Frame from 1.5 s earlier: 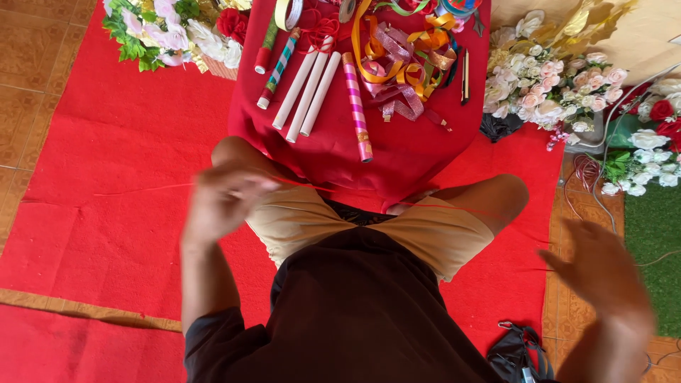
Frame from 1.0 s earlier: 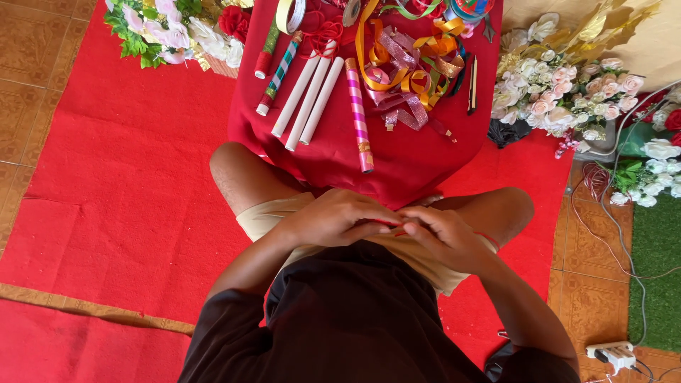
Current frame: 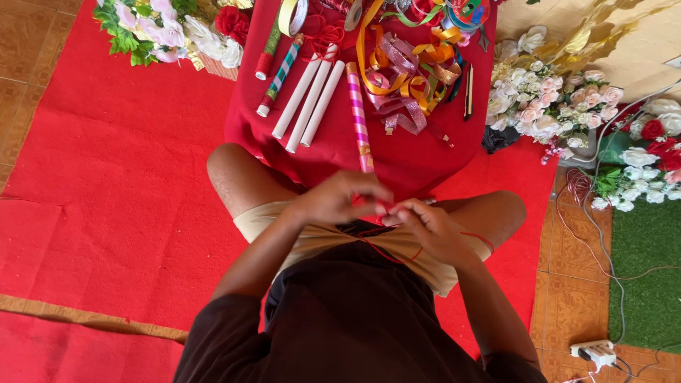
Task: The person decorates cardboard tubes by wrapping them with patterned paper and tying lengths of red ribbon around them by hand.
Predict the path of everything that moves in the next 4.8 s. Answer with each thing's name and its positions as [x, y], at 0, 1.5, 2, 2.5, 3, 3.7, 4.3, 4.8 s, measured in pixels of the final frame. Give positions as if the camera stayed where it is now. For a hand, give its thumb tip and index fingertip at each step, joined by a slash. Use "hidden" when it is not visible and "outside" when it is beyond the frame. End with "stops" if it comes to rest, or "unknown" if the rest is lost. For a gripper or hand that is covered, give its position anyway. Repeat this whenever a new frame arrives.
pink and purple striped tube: [360, 119] [378, 188] [395, 211] [383, 229] [348, 190] [365, 189] [383, 197] [375, 182]
thin red ribbon string: [389, 218] [432, 219] [444, 228] [429, 217] [435, 221] [423, 222] stops
left hand: [386, 210]/[393, 203] [377, 195]/[378, 173] [375, 209]/[381, 192] [368, 236]/[375, 222] [356, 191]/[359, 184] [380, 199]/[379, 191] [393, 217]/[392, 205] [380, 192]/[386, 186]
right hand: [398, 213]/[387, 213] [376, 219]/[405, 212] [401, 238]/[429, 226] [400, 233]/[422, 219] [487, 189]/[472, 191] [372, 229]/[375, 224] [408, 196]/[412, 189] [393, 213]/[393, 203]

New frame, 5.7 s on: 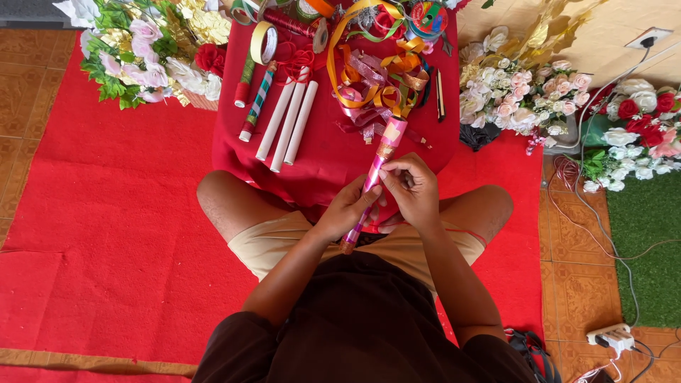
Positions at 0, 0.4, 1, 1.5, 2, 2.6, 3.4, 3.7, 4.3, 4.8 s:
pink and purple striped tube: [372, 185] [369, 187] [369, 189] [368, 192] [368, 193] [368, 194] [364, 198] [358, 199] [350, 188] [345, 185]
thin red ribbon string: [388, 213] [383, 215] [381, 219] [378, 221] [377, 220] [378, 221] [376, 223] [378, 221] [403, 222] [402, 222]
left hand: [381, 186]/[384, 192] [384, 186]/[381, 198] [374, 188]/[378, 199] [371, 193]/[379, 191] [371, 196]/[381, 189] [371, 199]/[381, 191] [366, 201]/[376, 193] [359, 198]/[367, 191] [352, 189]/[360, 179] [345, 192]/[353, 177]
right hand: [381, 171]/[383, 167] [379, 172]/[382, 166] [377, 171]/[381, 167] [379, 169]/[382, 165] [379, 168]/[382, 165] [379, 169]/[383, 166] [379, 174]/[382, 167] [381, 185]/[388, 170] [359, 221]/[356, 211] [376, 215]/[376, 212]

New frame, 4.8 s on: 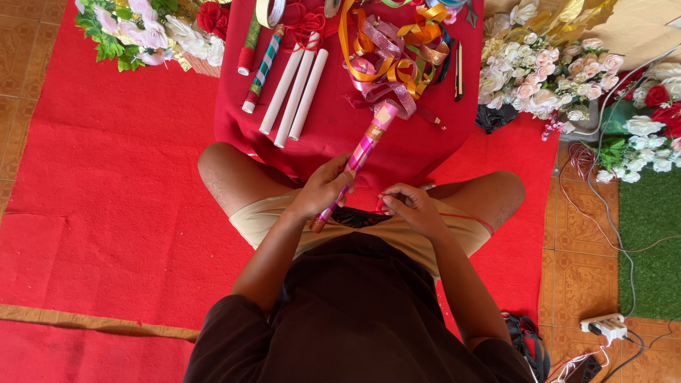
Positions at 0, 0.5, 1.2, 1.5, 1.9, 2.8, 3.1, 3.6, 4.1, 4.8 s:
pink and purple striped tube: [352, 167] [364, 182] [371, 213] [368, 204] [359, 189] [332, 161] [334, 159] [318, 138] [314, 132] [384, 183]
thin red ribbon string: [410, 207] [409, 207] [383, 190] [380, 195] [376, 198] [403, 213] [427, 237] [451, 236] [469, 204] [390, 195]
left hand: [353, 174]/[361, 159] [365, 191]/[379, 156] [373, 222]/[381, 202] [369, 215]/[366, 194] [365, 198]/[363, 181] [335, 169]/[326, 159] [334, 169]/[325, 158] [316, 148]/[307, 142] [314, 138]/[304, 133] [379, 191]/[378, 180]
right hand: [383, 199]/[382, 196] [385, 195]/[381, 196] [387, 171]/[392, 166] [386, 178]/[387, 171] [384, 216]/[384, 210] [446, 257]/[449, 253] [487, 302]/[480, 286] [594, 340]/[579, 326] [648, 283]/[635, 283] [401, 191]/[399, 182]

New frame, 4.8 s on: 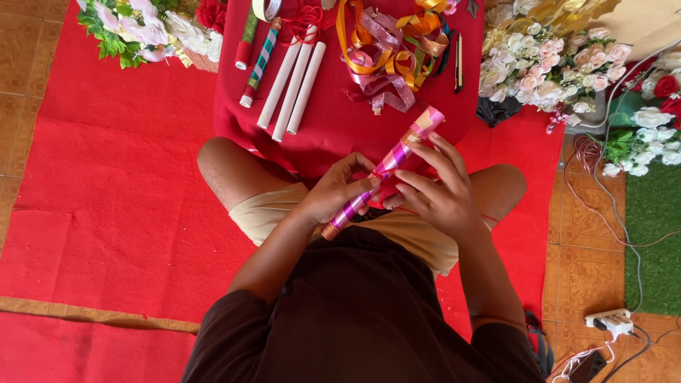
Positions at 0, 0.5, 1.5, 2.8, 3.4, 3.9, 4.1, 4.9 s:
right hand: [398, 181]/[396, 172] [386, 183]/[405, 174] [376, 182]/[378, 180] [384, 192]/[388, 178] [376, 191]/[377, 187] [372, 187]/[373, 183] stops

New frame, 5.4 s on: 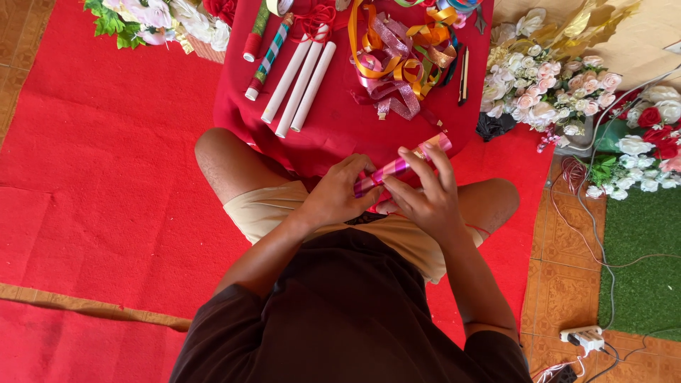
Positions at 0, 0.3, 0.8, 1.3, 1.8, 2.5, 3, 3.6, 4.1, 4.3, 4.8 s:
pink and purple striped tube: [375, 180] [370, 178] [370, 180] [371, 167] [371, 169] [372, 175] [377, 179] [376, 184] [382, 206] [378, 219] [376, 210]
thin red ribbon string: [381, 196] [377, 194] [376, 194] [378, 174] [379, 179] [375, 187] [378, 191] [374, 194] [379, 198] [381, 207] [378, 201]
left hand: [381, 192]/[375, 175] [378, 192]/[370, 173] [376, 193]/[370, 175] [369, 174]/[369, 166] [368, 177]/[369, 171] [365, 176]/[368, 173] [368, 176]/[372, 175] [364, 184]/[368, 182] [371, 206]/[375, 201] [382, 227]/[389, 210] [379, 221]/[382, 205]
right hand: [385, 181]/[383, 176] [377, 181]/[378, 179] [380, 180]/[383, 178] [383, 189]/[386, 172] [379, 189]/[378, 186] [388, 192]/[385, 188] [390, 193]/[388, 192] [384, 191]/[385, 191] [385, 196]/[386, 193] [380, 193]/[382, 188] [379, 183]/[381, 180]

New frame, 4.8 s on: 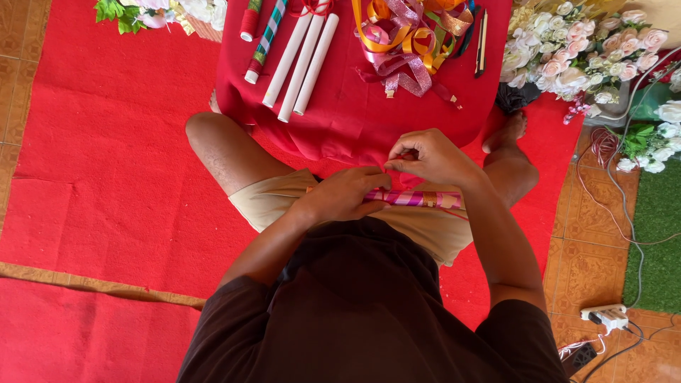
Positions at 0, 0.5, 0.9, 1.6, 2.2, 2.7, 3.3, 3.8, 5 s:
pink and purple striped tube: [383, 197] [385, 189] [383, 168] [390, 160] [388, 157] [389, 157] [395, 154] [388, 151] [384, 152]
thin red ribbon string: [385, 187] [390, 181] [383, 172] [392, 165] [390, 164] [390, 165] [391, 165] [387, 165] [385, 160]
left hand: [386, 208]/[389, 191] [388, 200]/[386, 174] [385, 175]/[383, 159] [381, 146]/[387, 154] [380, 153]/[385, 151] [388, 164]/[388, 154] [388, 158]/[396, 155] [386, 159]/[388, 149] [383, 161]/[381, 150]
right hand: [386, 169]/[388, 165] [397, 170]/[400, 164] [391, 183]/[389, 178] [403, 173]/[400, 169] [400, 172]/[395, 169] [396, 169]/[396, 169] [397, 165]/[401, 161] [395, 163]/[398, 159] [392, 160]/[395, 157]

